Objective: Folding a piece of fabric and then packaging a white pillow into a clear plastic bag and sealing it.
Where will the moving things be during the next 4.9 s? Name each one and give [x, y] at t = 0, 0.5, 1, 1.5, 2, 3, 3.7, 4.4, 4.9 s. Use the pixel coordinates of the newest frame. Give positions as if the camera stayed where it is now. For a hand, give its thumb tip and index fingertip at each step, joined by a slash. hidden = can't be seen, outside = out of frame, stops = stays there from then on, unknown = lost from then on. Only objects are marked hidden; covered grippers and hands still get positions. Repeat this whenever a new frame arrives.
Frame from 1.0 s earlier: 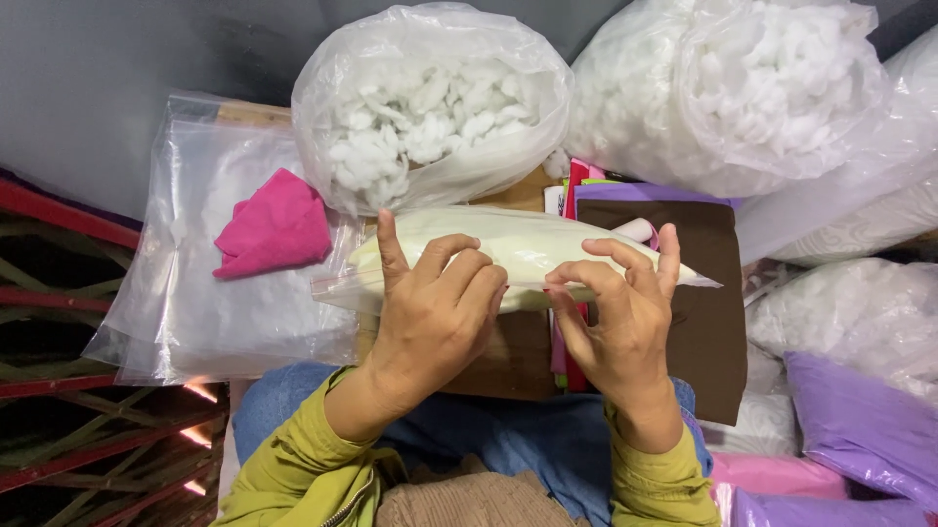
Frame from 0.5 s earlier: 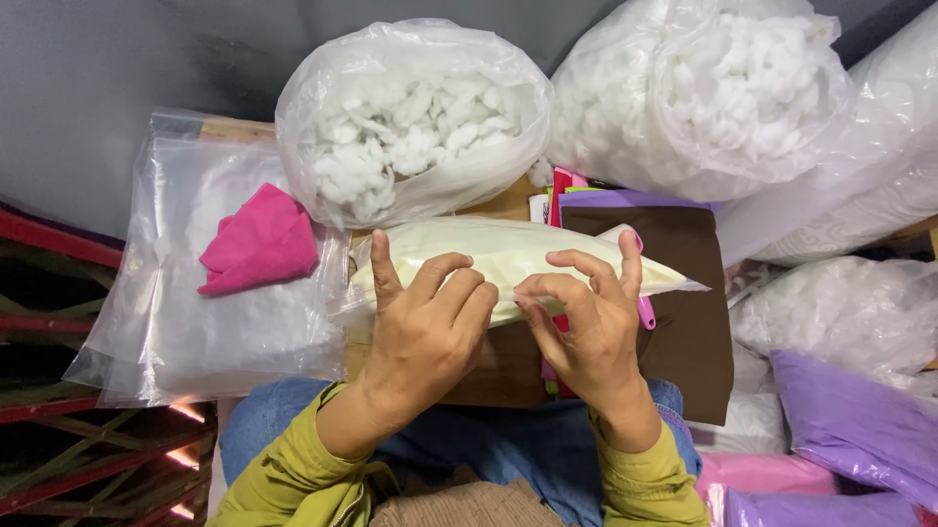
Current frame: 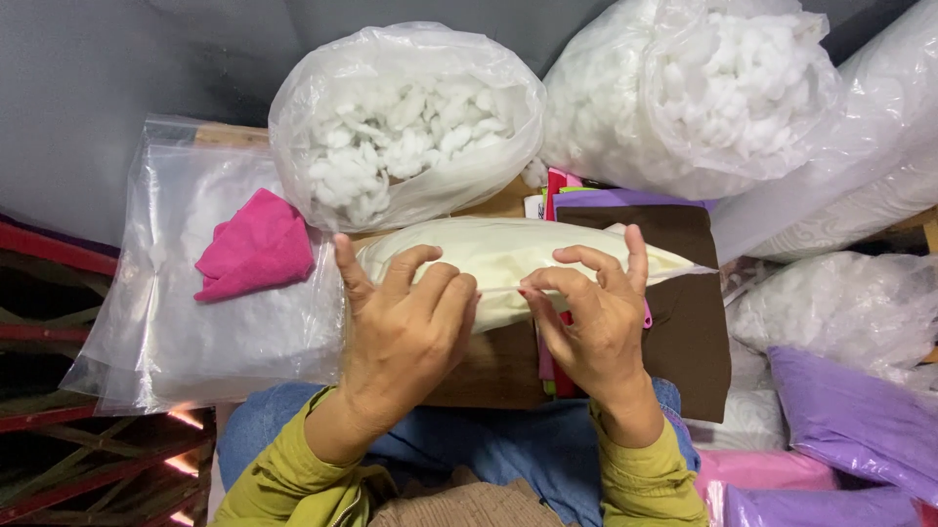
cream-white pillow in clear zip bag: [513, 266] [518, 263] [523, 263] [531, 265] [532, 265] [536, 267] [537, 265] [474, 240] [429, 242]
left hand: [478, 284]/[472, 282] [472, 291]/[474, 291] [486, 312]/[489, 294] [489, 321]/[487, 320] [512, 334]/[507, 324] [506, 330]/[503, 328] [490, 324]/[489, 323] [305, 202]/[305, 217] [242, 166]/[257, 145]
right hand: [526, 288]/[533, 281] [528, 289]/[542, 275] [530, 298]/[544, 287] [525, 310]/[554, 302] [523, 319]/[534, 311] [520, 323]/[518, 319] [509, 334]/[514, 304] [647, 232]/[648, 229] [515, 315]/[538, 243]

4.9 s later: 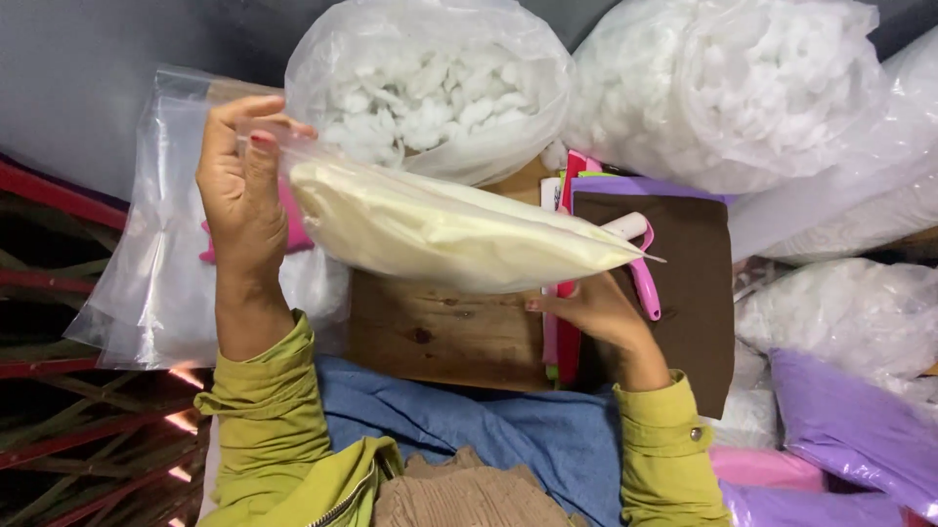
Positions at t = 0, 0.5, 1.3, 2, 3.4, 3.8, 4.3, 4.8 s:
cream-white pillow in clear zip bag: [454, 227] [506, 293] [484, 279] [477, 280] [482, 263] [477, 244] [467, 255] [506, 266]
left hand: [270, 135]/[284, 111] [396, 363]/[402, 348] [484, 315]/[470, 274] [478, 212]/[458, 174] [484, 296]/[470, 250] [479, 221]/[460, 175] [460, 295]/[422, 238] [453, 289]/[462, 260]
right hand: [533, 307]/[561, 235] [583, 301]/[603, 259] [507, 299]/[529, 265] [497, 214]/[515, 184] [491, 286]/[511, 247] [486, 218]/[504, 184] [487, 288]/[524, 242] [538, 320]/[546, 283]

